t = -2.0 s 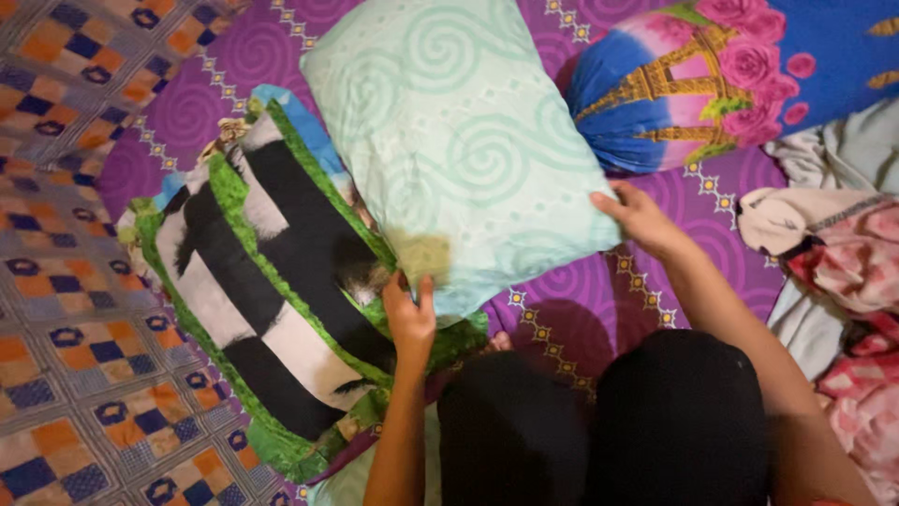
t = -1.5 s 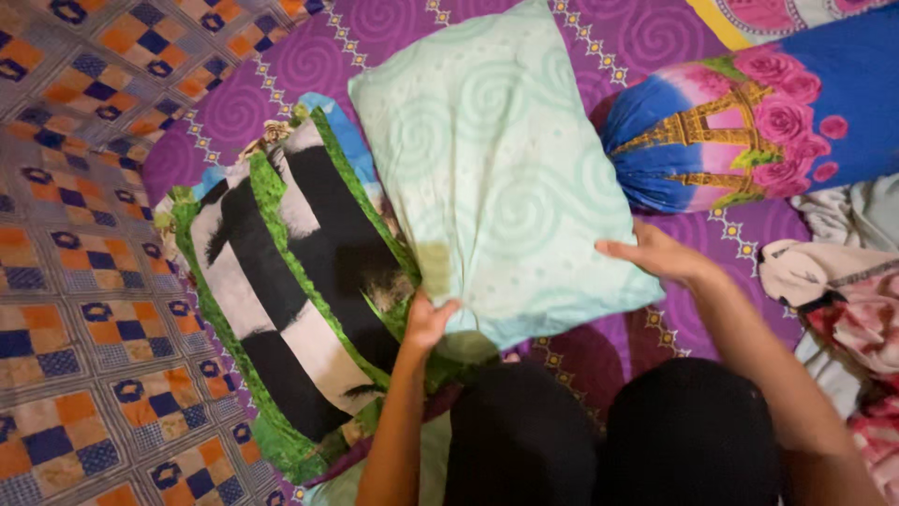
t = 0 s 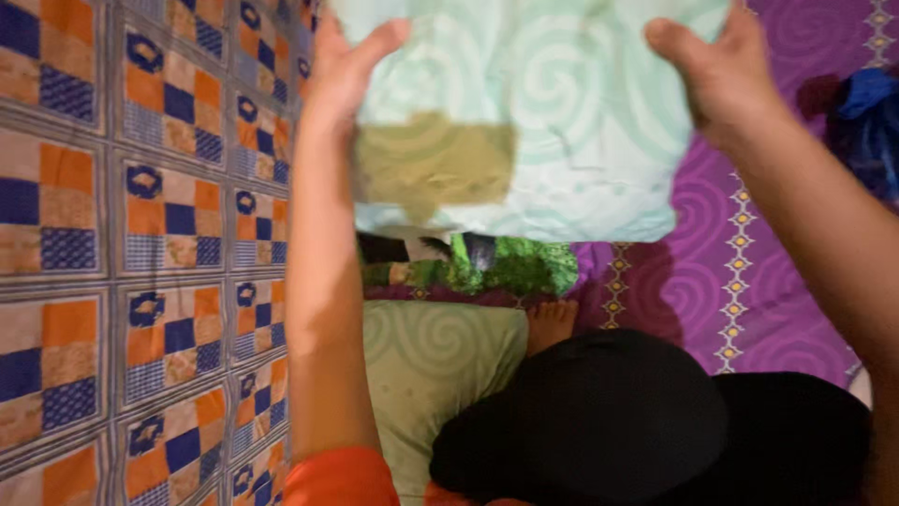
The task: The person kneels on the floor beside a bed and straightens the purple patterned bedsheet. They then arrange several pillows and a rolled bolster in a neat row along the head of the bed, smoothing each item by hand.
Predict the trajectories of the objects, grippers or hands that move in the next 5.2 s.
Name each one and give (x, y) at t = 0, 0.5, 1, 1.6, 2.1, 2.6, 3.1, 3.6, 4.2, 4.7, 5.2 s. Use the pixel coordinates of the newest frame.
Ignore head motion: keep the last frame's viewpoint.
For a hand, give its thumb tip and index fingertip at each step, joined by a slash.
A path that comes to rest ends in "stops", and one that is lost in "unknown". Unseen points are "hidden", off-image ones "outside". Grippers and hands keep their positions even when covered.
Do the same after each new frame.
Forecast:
mint green swirl pillow: (520, 56) (438, 99) (441, 104) (500, 78) stops
blue Eiffel Tower bolster: (868, 134) (868, 134) (868, 134) (868, 134) (868, 134) (868, 134) outside outside outside outside outside
left hand: (402, 47)/(385, 16) (346, 132)/(328, 121) (327, 147)/(314, 146) (649, 159)/(654, 138) (700, 221)/(698, 185) (672, 208)/(666, 179) (779, 191)/(789, 162) (760, 243)/(790, 156) (792, 252)/(825, 158) (780, 212)/(773, 141) (738, 272)/(779, 189)
right hand: (652, 39)/(665, 0) (512, 143)/(529, 122) (517, 140)/(535, 112) (762, 217)/(782, 195) (750, 246)/(747, 238) outside outside outside outside outside (753, 210)/(796, 169)

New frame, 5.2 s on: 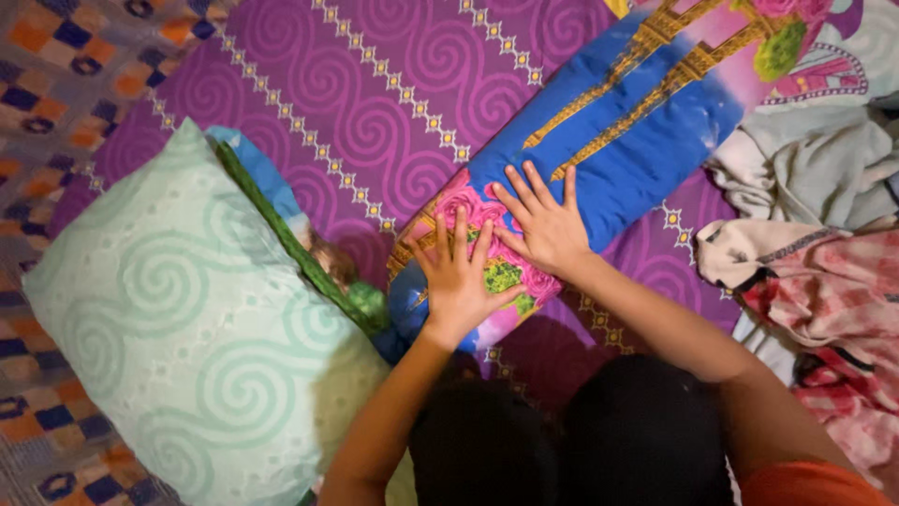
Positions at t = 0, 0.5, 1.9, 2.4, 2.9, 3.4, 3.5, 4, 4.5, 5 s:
blue Eiffel Tower bolster: (597, 148) (588, 140) (604, 151) (592, 163) (580, 165) stops
pink checkered blanket: (836, 330) (836, 330) (836, 330) (836, 330) outside outside outside outside outside outside
light blue patterned blanket: (815, 166) (815, 166) (815, 166) (815, 166) (815, 166) outside outside (862, 184) stops
left hand: (523, 289)/(487, 218) (574, 265)/(546, 186) (496, 336)/(495, 296) (544, 298)/(549, 224) (699, 243)/(711, 198) (742, 249)/(719, 219) (706, 269)/(676, 242) (624, 397)/(594, 381) outside/(657, 480) outside
right hand: (497, 231)/(495, 183) (606, 131)/(624, 93) (676, 164)/(711, 156) (720, 291)/(730, 276) (817, 245)/(823, 211) outside outside outside outside/(701, 489) outside/(763, 487)

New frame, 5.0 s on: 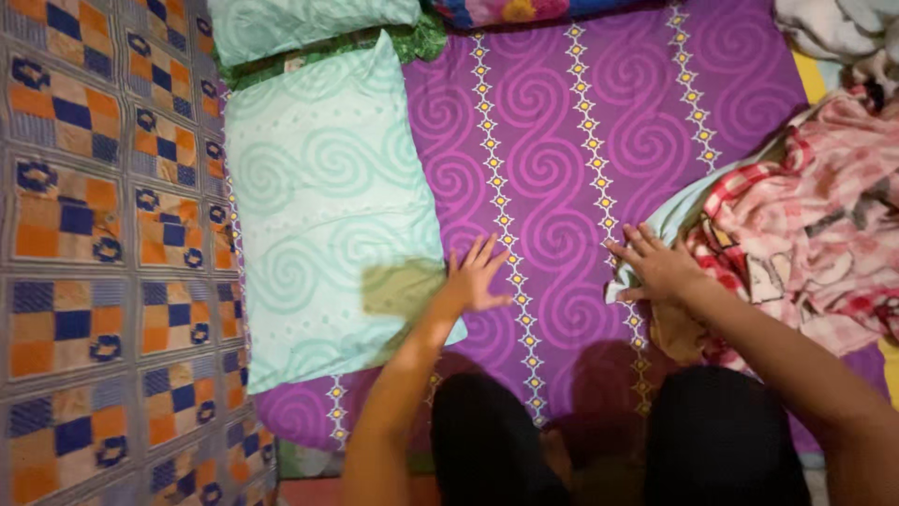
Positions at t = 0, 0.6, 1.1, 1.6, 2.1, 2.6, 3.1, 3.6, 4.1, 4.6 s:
pink checkered blanket: (815, 232) (815, 232) (815, 232) (815, 232) (792, 236) (830, 207) stops
purple patterned bedsheet: (674, 112) (674, 112) (674, 112) (674, 112) (674, 112) (674, 112) (613, 288) (608, 287) (594, 282) (599, 277)
left hand: (510, 302)/(507, 248) (550, 414)/(546, 373) (559, 430)/(548, 408) (569, 415)/(562, 400) (689, 275)/(679, 267) (701, 416)/(699, 384) (674, 441)/(677, 419) (609, 453)/(614, 443) (566, 420)/(570, 406) (551, 412)/(565, 390)
right hand: (621, 297)/(612, 238) (622, 397)/(606, 341) (638, 431)/(633, 395) (654, 419)/(658, 397) (704, 338)/(699, 309) (842, 399)/(835, 353) (854, 416)/(863, 392) (846, 445)/(840, 431) (861, 382)/(847, 387) outside/(865, 349)

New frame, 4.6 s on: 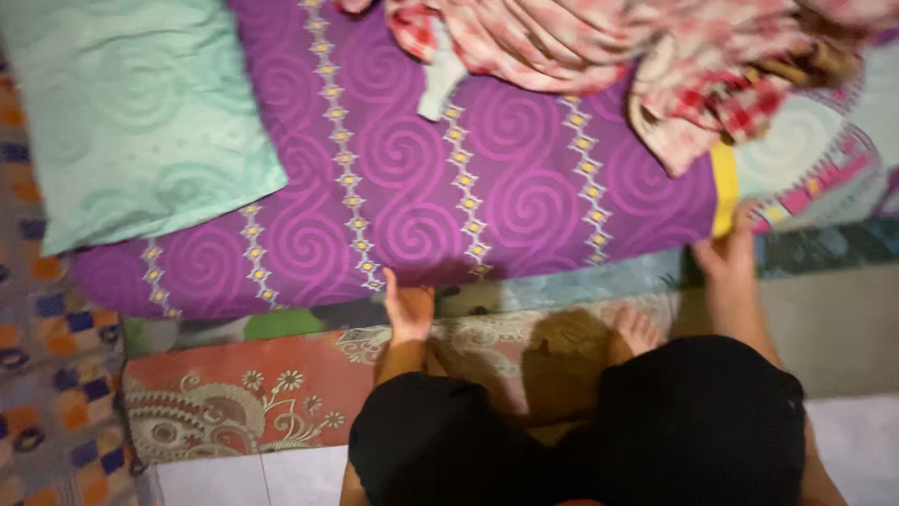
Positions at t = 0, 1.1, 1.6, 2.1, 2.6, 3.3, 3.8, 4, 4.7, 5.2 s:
pink checkered blanket: (632, 56) (632, 56) (632, 56) (632, 56) (632, 56) (600, 25) (570, 15) outside hidden hidden
purple patterned bedsheet: (492, 162) (434, 139) outside stops
left hand: (384, 268)/(409, 251) (214, 303)/(217, 309) (230, 270)/(196, 263) (468, 246)/(449, 199) (563, 200)/(572, 173) (565, 146)/(564, 132) outside (689, 32)/outside unknown
right hand: (757, 198)/(713, 182) (346, 259)/(343, 251) (355, 277)/(329, 255) (517, 183)/(523, 140) (830, 155)/(884, 148) (636, 139)/(632, 115) (680, 34)/outside outside unknown

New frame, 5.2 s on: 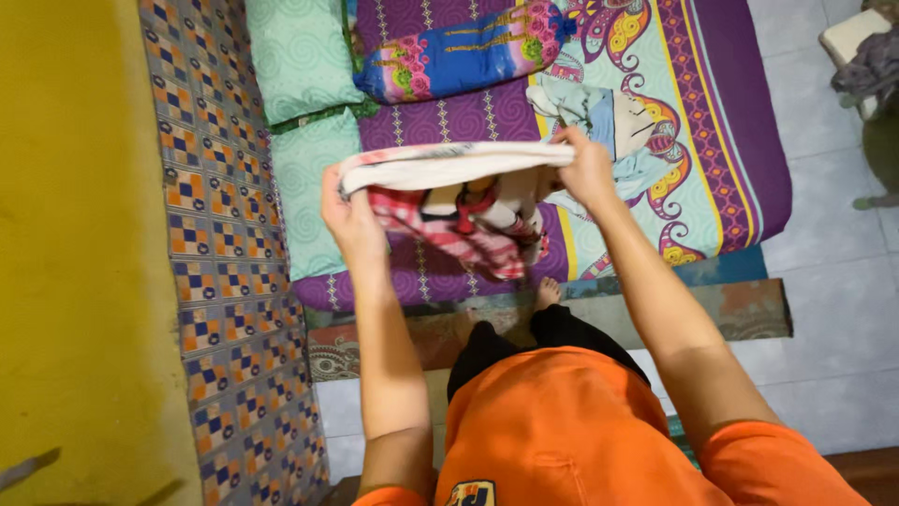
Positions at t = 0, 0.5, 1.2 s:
pink checkered blanket: (457, 204) (517, 200) (498, 211)
left hand: (381, 177)/(372, 160) (513, 191)/(507, 172) (516, 188)/(506, 153)
right hand: (551, 159)/(552, 141) (559, 197)/(561, 176) (540, 182)/(540, 157)

